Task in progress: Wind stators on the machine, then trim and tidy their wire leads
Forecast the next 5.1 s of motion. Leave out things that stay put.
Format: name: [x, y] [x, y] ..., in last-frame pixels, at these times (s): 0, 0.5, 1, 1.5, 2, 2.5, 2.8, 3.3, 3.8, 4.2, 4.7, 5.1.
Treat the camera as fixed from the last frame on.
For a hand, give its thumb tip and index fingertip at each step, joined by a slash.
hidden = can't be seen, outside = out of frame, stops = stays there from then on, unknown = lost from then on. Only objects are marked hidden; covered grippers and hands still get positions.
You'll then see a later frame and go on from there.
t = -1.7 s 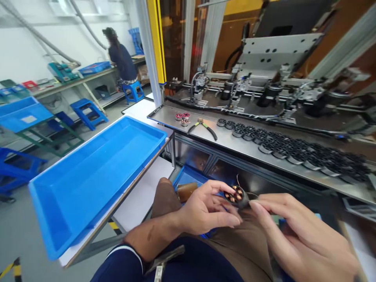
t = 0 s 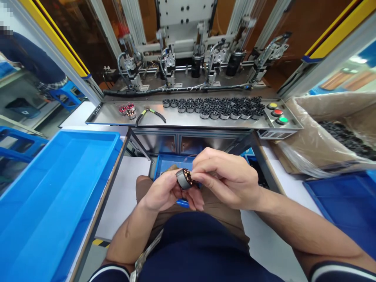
copper-wound stator: [184, 179] [176, 167] [186, 176] [190, 176] [180, 170] [177, 179] [178, 175] [176, 180] [175, 183] [161, 186] [126, 177] [131, 186]
green and black wire cutters: [150, 113] [150, 113] [150, 113] [150, 113] [150, 113] [150, 113] [150, 113] [150, 113] [150, 113] [150, 113] [165, 117] [186, 123]
left hand: [175, 170]/[197, 186] [179, 180]/[176, 158] [187, 190]/[188, 163] [198, 186]/[192, 165] [182, 174]/[185, 158] [183, 186]/[181, 167] [185, 183]/[179, 164] [183, 187]/[180, 169] [177, 191]/[177, 175] [164, 195]/[161, 180] [128, 178]/[124, 167] [129, 184]/[131, 176]
right hand: [194, 170]/[194, 181] [188, 174]/[193, 187] [198, 179]/[178, 180] [194, 181]/[193, 168] [184, 173]/[187, 179] [197, 170]/[197, 175] [198, 186]/[190, 190] [199, 180]/[195, 184] [180, 168]/[186, 176] [168, 177]/[177, 183] unknown

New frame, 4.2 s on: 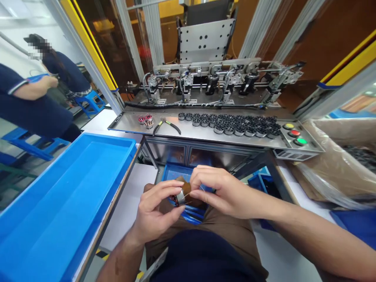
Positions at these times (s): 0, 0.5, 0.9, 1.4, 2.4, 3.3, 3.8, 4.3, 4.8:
copper-wound stator: [180, 197] [145, 183] [152, 192] [189, 201] [196, 180] [211, 162] [190, 187] [181, 180] [184, 175]
green and black wire cutters: [165, 124] [181, 130] [203, 140] [221, 253] [217, 204] [231, 182] [216, 215] [202, 200] [200, 189]
left hand: [180, 206]/[181, 190] [147, 185]/[144, 174] [150, 190]/[151, 183] [189, 203]/[188, 189] [201, 185]/[195, 170] [216, 165]/[210, 154] [189, 187]/[189, 179] [183, 183]/[184, 173] [184, 179]/[186, 170]

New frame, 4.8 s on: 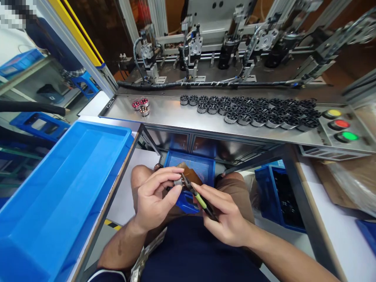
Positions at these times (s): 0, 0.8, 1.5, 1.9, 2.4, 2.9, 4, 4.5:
copper-wound stator: [179, 182] [178, 177] [178, 180] [178, 180] [126, 186] [83, 154] [85, 131] [85, 131]
green and black wire cutters: [199, 198] [210, 204] [205, 204] [205, 203] [184, 133] hidden hidden [166, 109]
copper-wound stator: [144, 110] [144, 110] [144, 110] [144, 110] [144, 110] [144, 110] [144, 110] [136, 109]
left hand: [179, 186]/[181, 176] [178, 183]/[183, 173] [177, 187]/[173, 177] [176, 186]/[173, 174] [124, 189]/[122, 178] [82, 147]/[81, 147] [134, 117]/[132, 110] [146, 112]/[134, 97]
right hand: [202, 207]/[187, 181] [222, 228]/[197, 192] [213, 231]/[190, 193] [211, 224]/[187, 191] [188, 147]/[177, 128] unknown

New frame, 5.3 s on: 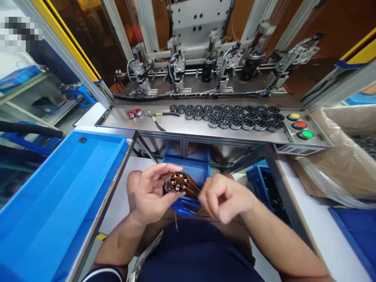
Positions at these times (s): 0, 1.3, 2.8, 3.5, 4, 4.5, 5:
copper-wound stator: [177, 183] [178, 182] [169, 182] [174, 189] [168, 184] [173, 184] [170, 184]
left hand: [184, 191]/[166, 165] [183, 194]/[168, 161] [178, 185]/[168, 168] [180, 192]/[175, 178] [175, 187]/[169, 171] [179, 188]/[174, 172] [176, 188]/[174, 171]
right hand: [209, 216]/[214, 214] [185, 195]/[198, 204] [184, 182]/[189, 186] [184, 176]/[188, 181] [186, 182]/[187, 186] [184, 181]/[185, 185] [184, 181]/[181, 181]

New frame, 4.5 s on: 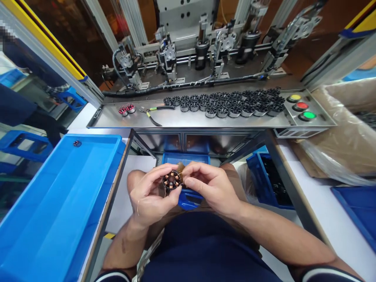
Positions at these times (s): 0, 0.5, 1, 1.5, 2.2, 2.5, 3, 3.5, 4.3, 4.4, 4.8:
copper-wound stator: [173, 182] [169, 181] [168, 183] [173, 189] [173, 184] [174, 180] [173, 187] [175, 182] [178, 186] [177, 191] [180, 187]
left hand: [180, 184]/[173, 168] [177, 185]/[173, 168] [176, 187]/[171, 169] [180, 201]/[181, 178] [185, 201]/[165, 166] [158, 189]/[176, 173] [156, 205]/[157, 181] [180, 200]/[170, 178] [182, 209]/[175, 192] [176, 212]/[174, 185] [180, 195]/[180, 178]
right hand: [183, 178]/[185, 181] [184, 177]/[181, 178] [182, 190]/[180, 189] [180, 202]/[177, 199] [187, 182]/[184, 189] [188, 178]/[186, 185] [186, 177]/[186, 187] [188, 175]/[189, 187] [188, 177]/[189, 187] [188, 184]/[187, 192] [189, 198]/[194, 164]

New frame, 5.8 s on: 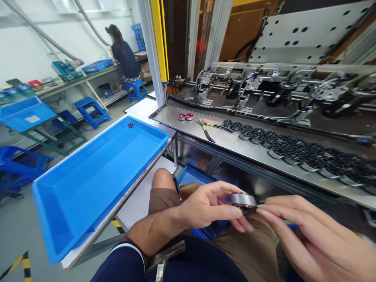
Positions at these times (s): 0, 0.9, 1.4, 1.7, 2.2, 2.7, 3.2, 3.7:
copper-wound stator: [243, 204] [235, 216] [243, 201] [235, 187] [239, 199] [245, 206] [237, 200] [240, 206]
left hand: [241, 218]/[243, 202] [229, 186]/[250, 212] [253, 218]/[241, 190] [246, 209]/[232, 184] [244, 217]/[232, 195] [247, 220]/[242, 194] [241, 213]/[241, 190] [239, 213]/[251, 200]
right hand: [264, 211]/[254, 213] [258, 209]/[257, 219] [278, 195]/[272, 215] unknown

